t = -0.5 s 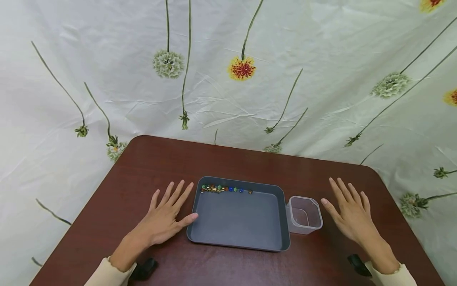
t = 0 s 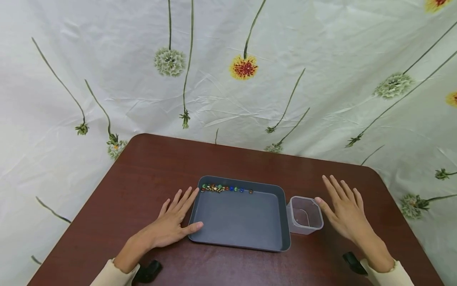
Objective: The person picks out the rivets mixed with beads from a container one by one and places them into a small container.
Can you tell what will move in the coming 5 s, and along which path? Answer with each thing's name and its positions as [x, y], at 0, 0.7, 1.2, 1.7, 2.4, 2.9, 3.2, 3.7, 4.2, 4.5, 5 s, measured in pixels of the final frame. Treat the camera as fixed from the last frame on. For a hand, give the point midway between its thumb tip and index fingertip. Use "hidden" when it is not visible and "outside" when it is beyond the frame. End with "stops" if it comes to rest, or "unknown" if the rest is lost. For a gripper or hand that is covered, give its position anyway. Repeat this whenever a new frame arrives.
right hand: [310, 186] [285, 182] [273, 182] [258, 184] [233, 185] [221, 187] [214, 189] stops

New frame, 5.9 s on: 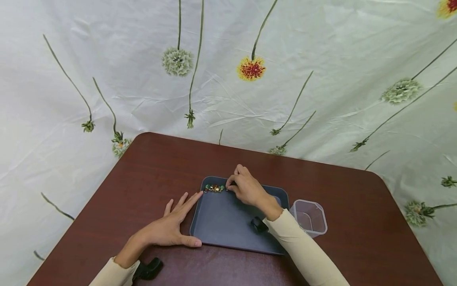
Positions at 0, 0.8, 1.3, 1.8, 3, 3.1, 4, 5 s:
small gold rivet: [228, 189] [242, 183] [257, 185] [274, 187] [303, 201] [303, 201] [302, 222] [302, 222]
right hand: [218, 187] [233, 183] [247, 185] [263, 188] [293, 201] [293, 201] [291, 199] [264, 193]

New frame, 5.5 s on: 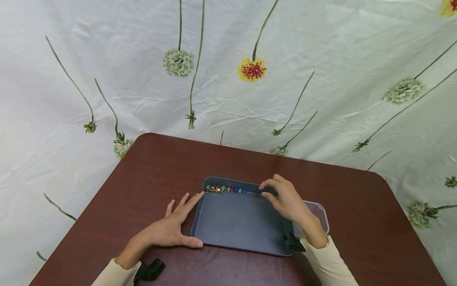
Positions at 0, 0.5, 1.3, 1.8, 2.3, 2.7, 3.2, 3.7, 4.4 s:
small gold rivet: hidden hidden hidden hidden hidden hidden [223, 194] [223, 195] [232, 192]
right hand: [251, 192] [235, 193] [216, 190] [213, 191] [212, 192] [214, 193] [214, 195] [213, 194] [222, 190]

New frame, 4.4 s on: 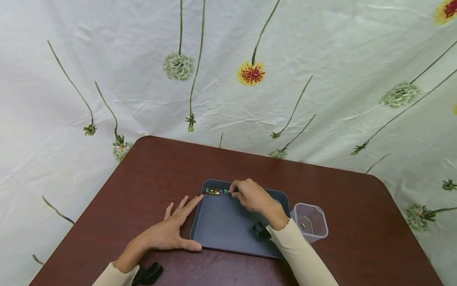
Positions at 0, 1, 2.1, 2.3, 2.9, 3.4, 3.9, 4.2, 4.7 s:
small gold rivet: [231, 195] [270, 193] [308, 206] [308, 206] hidden hidden hidden hidden hidden
right hand: [221, 193] [258, 194] [296, 207] [296, 208] [293, 206] [284, 205] [273, 204] [258, 201] [243, 197]

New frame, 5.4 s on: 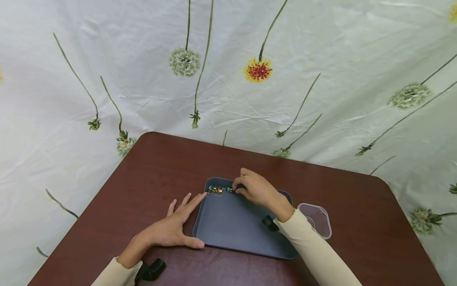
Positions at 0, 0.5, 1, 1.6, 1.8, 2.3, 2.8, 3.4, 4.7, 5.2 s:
small gold rivet: hidden hidden hidden hidden [233, 190] [237, 190] [244, 189] [257, 190] [306, 206] hidden
right hand: [226, 191] [221, 190] [221, 189] [222, 187] [223, 188] [228, 189] [235, 188] [248, 189] [296, 205] [299, 207]

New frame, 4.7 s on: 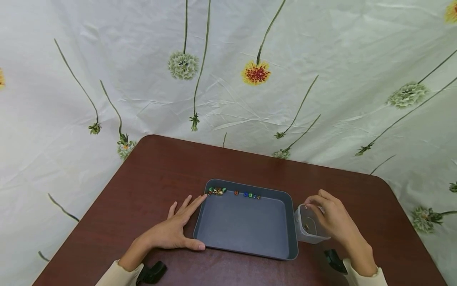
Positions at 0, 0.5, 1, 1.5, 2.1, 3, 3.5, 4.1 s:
right hand: [296, 206] [299, 208] [294, 206] [281, 206] [257, 201] [222, 188] [214, 194] [212, 194]

